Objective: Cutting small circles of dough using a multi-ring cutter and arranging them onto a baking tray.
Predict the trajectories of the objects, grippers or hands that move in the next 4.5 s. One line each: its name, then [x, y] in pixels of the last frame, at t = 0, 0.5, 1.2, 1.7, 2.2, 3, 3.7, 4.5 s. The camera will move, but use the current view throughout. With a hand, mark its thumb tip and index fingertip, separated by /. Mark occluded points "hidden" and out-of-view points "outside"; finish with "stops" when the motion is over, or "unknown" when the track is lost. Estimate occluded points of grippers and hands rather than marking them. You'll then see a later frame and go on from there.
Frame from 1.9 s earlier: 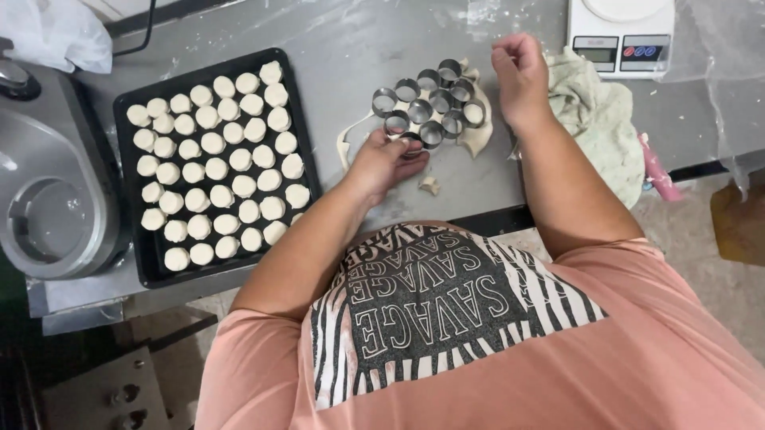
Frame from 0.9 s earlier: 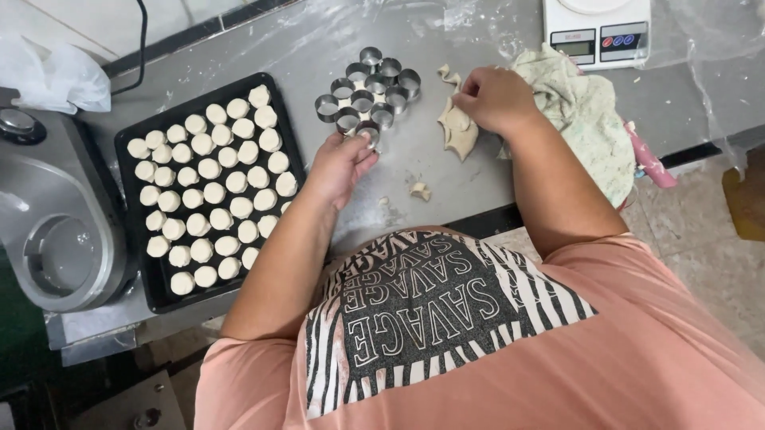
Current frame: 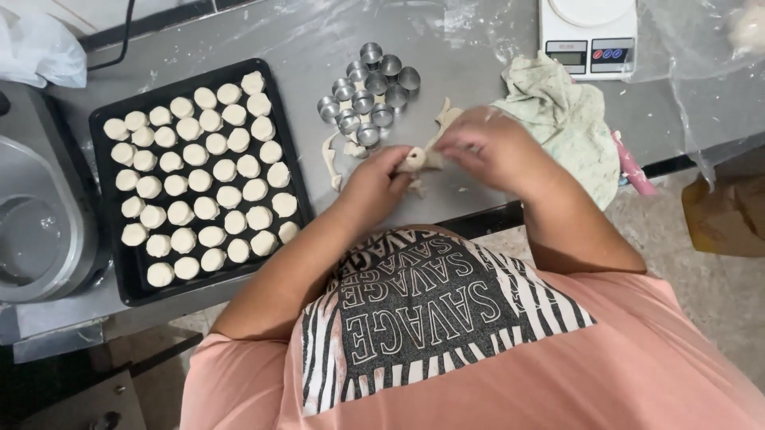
small round dough piece: [451, 117] [445, 121] [417, 162] [420, 164] [428, 147] [431, 128] [434, 133] [440, 133]
ragged dough scrap: [416, 159] [366, 165] [398, 170] [381, 172] [381, 167] [367, 166] stops
left hand: [416, 181]/[419, 153] [367, 179]/[364, 149] [409, 181]/[405, 161] [383, 180]/[380, 175] [396, 187]/[388, 143] [410, 199]/[398, 165] [379, 199]/[367, 167] [382, 208]/[382, 173]
right hand: [445, 148]/[442, 140] [446, 126]/[456, 117] [414, 179]/[408, 160] [415, 169]/[413, 158] [431, 156]/[426, 132] [432, 133]/[432, 117] [432, 136]/[433, 126] [436, 132]/[453, 115]

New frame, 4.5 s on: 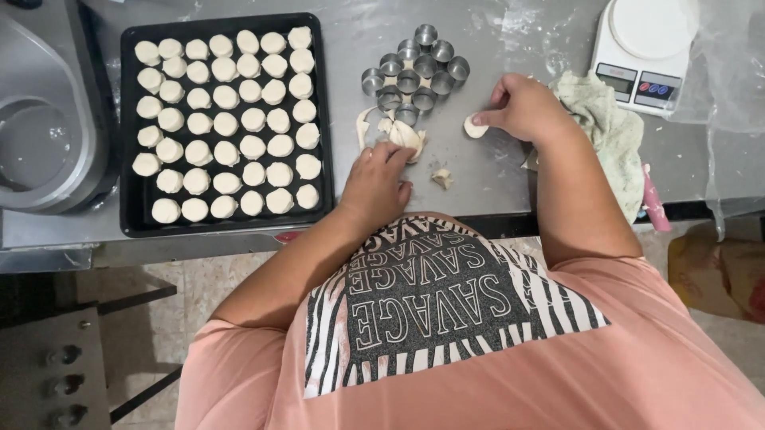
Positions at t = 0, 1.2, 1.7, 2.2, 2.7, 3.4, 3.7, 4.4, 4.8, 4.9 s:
metal multi-ring cutter: [415, 74] [418, 74] [486, 60] [447, 88] [451, 88] [453, 87] [450, 92] [446, 76] [440, 68] [439, 65]
left hand: [408, 185]/[414, 151] [408, 190]/[411, 152] [421, 165]/[418, 126] [415, 135]/[392, 100] [406, 122]/[393, 87] [409, 115]/[401, 88] [411, 115]/[399, 79] [406, 156]/[398, 121] [395, 160]/[395, 128] [393, 157]/[390, 124]
right hand: [474, 122]/[495, 110] [461, 88]/[466, 81] [515, 102]/[531, 106] [480, 137]/[501, 105] [472, 138]/[498, 112] [471, 137]/[493, 109] [484, 110]/[512, 75] [425, 136]/[420, 61] [422, 135]/[419, 60] [421, 129]/[423, 55]

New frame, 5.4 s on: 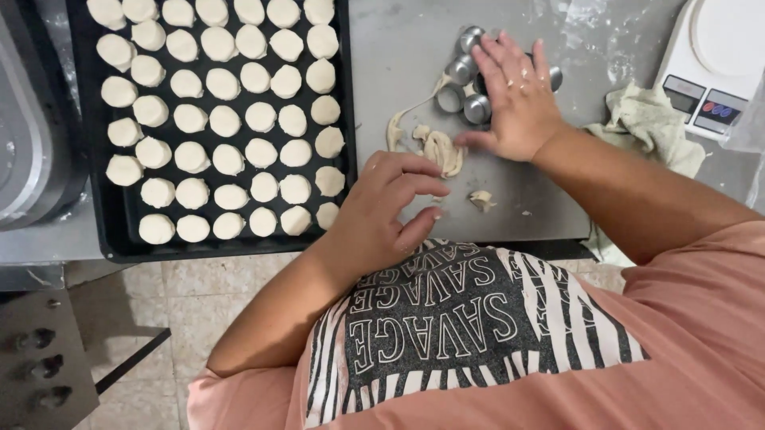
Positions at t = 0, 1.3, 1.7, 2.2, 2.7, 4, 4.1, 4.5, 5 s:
metal multi-ring cutter: [496, 76] [489, 81] [494, 86] [487, 82] [464, 78] [492, 54] [482, 50] [453, 88] [459, 90]
small round dough piece: [533, 149] [533, 149] [524, 144] [512, 136] [501, 130] [526, 114] [546, 106] [549, 110] [395, 254]
left hand: [440, 212]/[444, 195] [408, 241]/[409, 231] [441, 238]/[448, 220] [483, 139]/[500, 118] [473, 125]/[475, 118] [496, 96]/[490, 99] [481, 104]/[484, 106] [477, 138]/[477, 134] [398, 270]/[378, 243]
right hand: [456, 143]/[477, 51] [531, 134]/[528, 125] [526, 135]/[523, 137] [521, 132]/[518, 133] [524, 111]/[516, 98] [512, 127]/[513, 102] [527, 122]/[528, 100] [536, 123]/[530, 87] [397, 273]/[382, 219]

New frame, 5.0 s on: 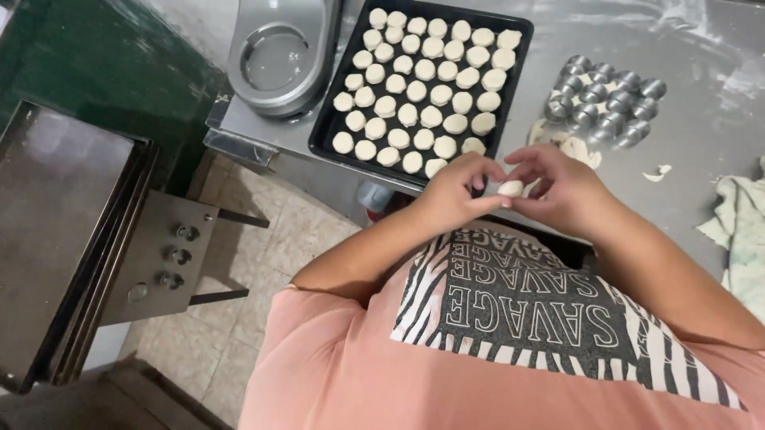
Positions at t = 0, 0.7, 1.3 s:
small round dough piece: [510, 189] [324, 118] [338, 105]
left hand: [511, 198]/[501, 172] [291, 197]/[291, 188] [285, 194]/[285, 184]
right hand: [507, 205]/[509, 160] [321, 121]/[325, 112] [339, 125]/[341, 117]

